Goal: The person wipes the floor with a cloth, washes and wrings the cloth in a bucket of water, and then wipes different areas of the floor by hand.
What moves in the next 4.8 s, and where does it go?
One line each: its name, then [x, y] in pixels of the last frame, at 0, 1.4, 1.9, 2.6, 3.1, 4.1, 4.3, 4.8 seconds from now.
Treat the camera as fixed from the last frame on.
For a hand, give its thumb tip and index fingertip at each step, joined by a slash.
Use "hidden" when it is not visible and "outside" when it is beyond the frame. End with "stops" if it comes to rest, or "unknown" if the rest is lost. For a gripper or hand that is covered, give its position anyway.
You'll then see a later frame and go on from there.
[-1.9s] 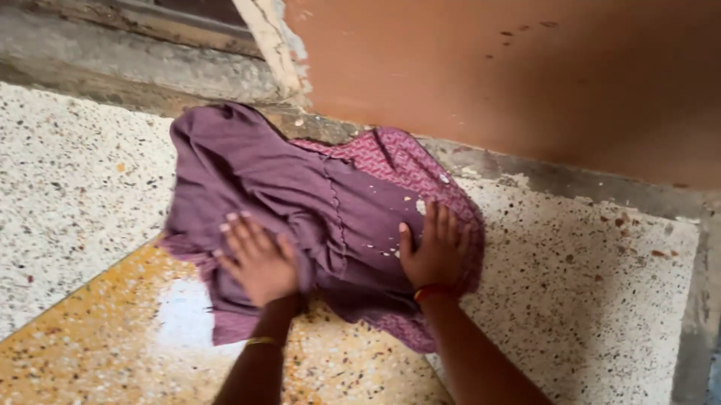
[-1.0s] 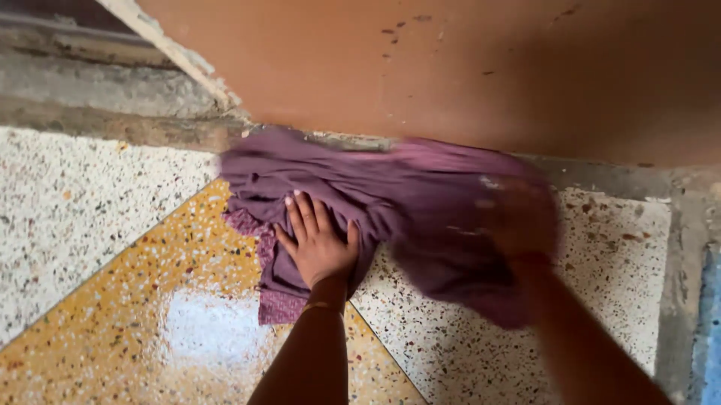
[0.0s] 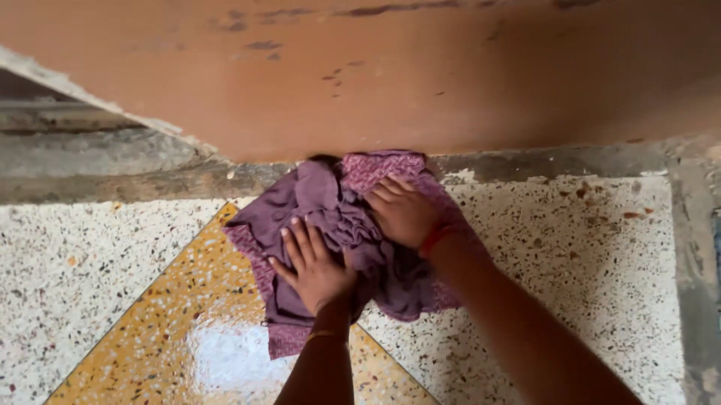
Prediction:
purple patterned cloth: [355, 236] [463, 241] [528, 248] [554, 226] [551, 223] [564, 344] outside outside
left hand: [347, 251]/[307, 219] [352, 243]/[313, 220] [473, 227]/[438, 205] [533, 231]/[502, 198] [530, 242]/[499, 206] [477, 349]/[464, 307] outside/[423, 381] outside
right hand: [382, 206]/[372, 186] [646, 233]/[676, 225] [633, 229]/[672, 224] [620, 178]/[625, 168] [606, 183]/[608, 170] [680, 404]/[719, 391] outside outside

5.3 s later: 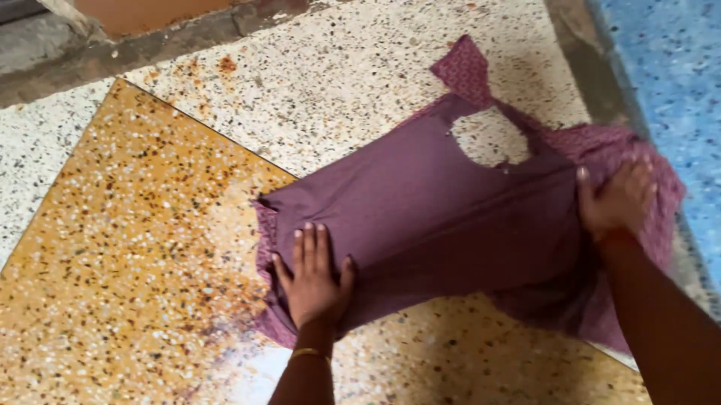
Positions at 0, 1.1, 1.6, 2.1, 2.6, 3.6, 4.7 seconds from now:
purple patterned cloth: [451, 219] [348, 189] [445, 201] [437, 224] [439, 233] [151, 274] [93, 342]
left hand: [348, 258]/[319, 223] [337, 263]/[304, 235] [341, 260]/[306, 226] [340, 260]/[307, 226] [353, 260]/[308, 224] [66, 295]/[26, 262] outside
right hand: [577, 173]/[633, 154] [362, 103]/[373, 72] [570, 187]/[605, 151] [557, 282]/[595, 254] [559, 279]/[598, 252] [166, 367]/[203, 311] [143, 400]/[166, 349]

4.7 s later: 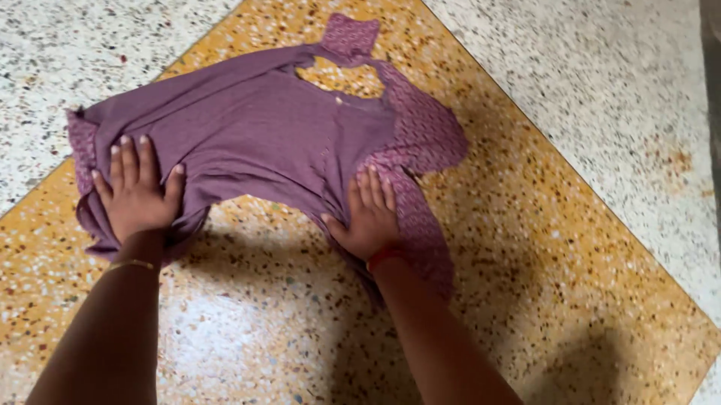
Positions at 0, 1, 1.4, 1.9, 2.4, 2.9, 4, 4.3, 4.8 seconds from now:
purple patterned cloth: [293, 146] [473, 266] [617, 274] [650, 247] [648, 234] [647, 231] [551, 201] [492, 219] [494, 244]
left hand: [180, 169]/[142, 137] [412, 276]/[384, 240] [569, 271]/[545, 211] [632, 242]/[610, 184] [643, 227]/[614, 176] [628, 238]/[611, 205] [504, 209]/[487, 170] [442, 233]/[415, 201] [458, 279]/[433, 254]
right hand: [326, 214]/[356, 175] [550, 308]/[560, 276] [682, 318]/[705, 297] [714, 264]/outside [713, 224]/outside [707, 218]/outside [588, 197]/[608, 173] [514, 216]/[531, 180] [514, 265]/[518, 226]

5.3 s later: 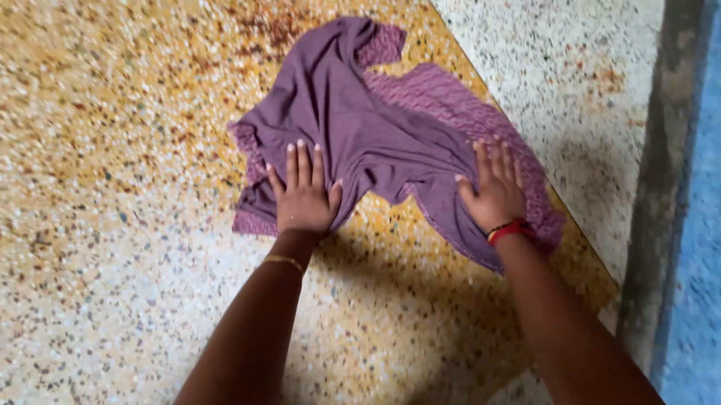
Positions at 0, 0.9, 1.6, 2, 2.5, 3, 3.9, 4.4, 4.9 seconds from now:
purple patterned cloth: [389, 146] [294, 153] outside outside [52, 110] [65, 93] outside outside [111, 138]
left hand: [339, 183]/[315, 145] [194, 155]/[176, 113] outside outside [29, 11]/[24, 5] [73, 28]/outside outside outside [61, 143]/[25, 115]
right hand: [458, 178]/[478, 138] [336, 215]/[354, 187] [34, 173]/[50, 128] [17, 170]/[31, 122] [20, 163]/[29, 122] [30, 163]/[44, 137] [21, 163]/[23, 125] [9, 172]/[19, 122] [187, 174]/[184, 140]

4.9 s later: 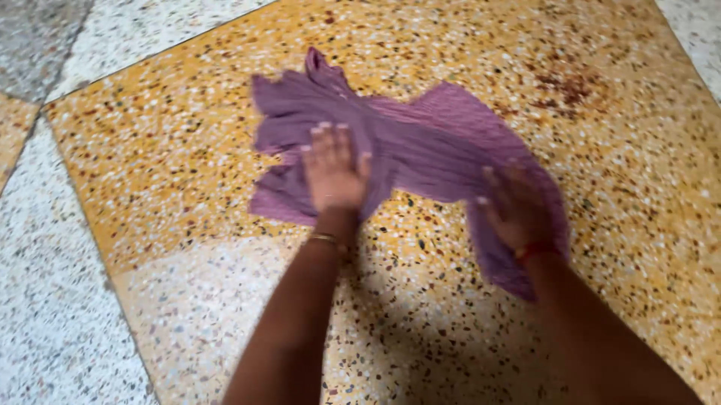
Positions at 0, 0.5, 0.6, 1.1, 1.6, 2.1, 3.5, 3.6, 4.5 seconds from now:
purple patterned cloth: [417, 158] [491, 202] [480, 199] [440, 203] [490, 240] [656, 310] outside outside outside
left hand: [366, 156]/[339, 125] [442, 194]/[437, 153] [439, 197]/[434, 156] [399, 226]/[391, 188] [423, 259]/[407, 224] [580, 307]/[581, 269] outside outside outside
right hand: [482, 201]/[488, 168] [528, 286]/[568, 259] [499, 289]/[543, 261] [411, 304]/[436, 258] [546, 302]/[554, 266] [718, 375]/outside outside outside outside

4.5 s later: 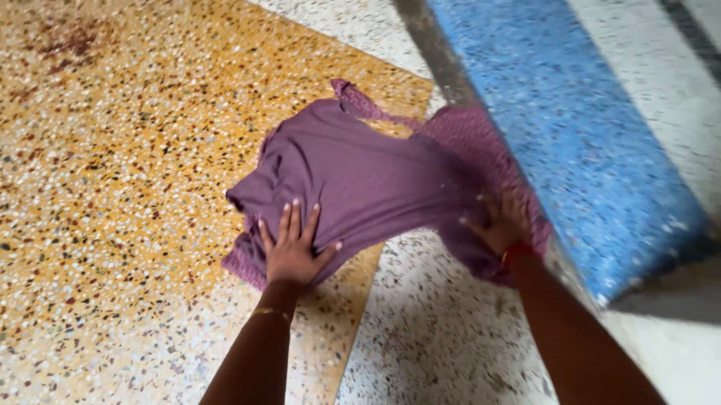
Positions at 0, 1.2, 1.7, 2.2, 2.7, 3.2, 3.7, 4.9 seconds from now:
purple patterned cloth: [389, 180] [489, 344] [394, 271] [391, 250] [369, 275] [374, 267] [381, 239] [420, 297]
left hand: [339, 246]/[316, 204] [199, 286]/[215, 289] [210, 145]/[171, 131] [289, 272]/[292, 234] [276, 267]/[269, 259] [288, 212]/[277, 198] [303, 184]/[284, 160] [344, 328]/[328, 270]
right hand: [462, 223]/[486, 189] outside/[719, 365] [610, 196]/[626, 194] [480, 302]/[498, 261] [491, 265]/[490, 261] [480, 226]/[507, 206] [465, 163]/[481, 136] [525, 281]/[552, 266]

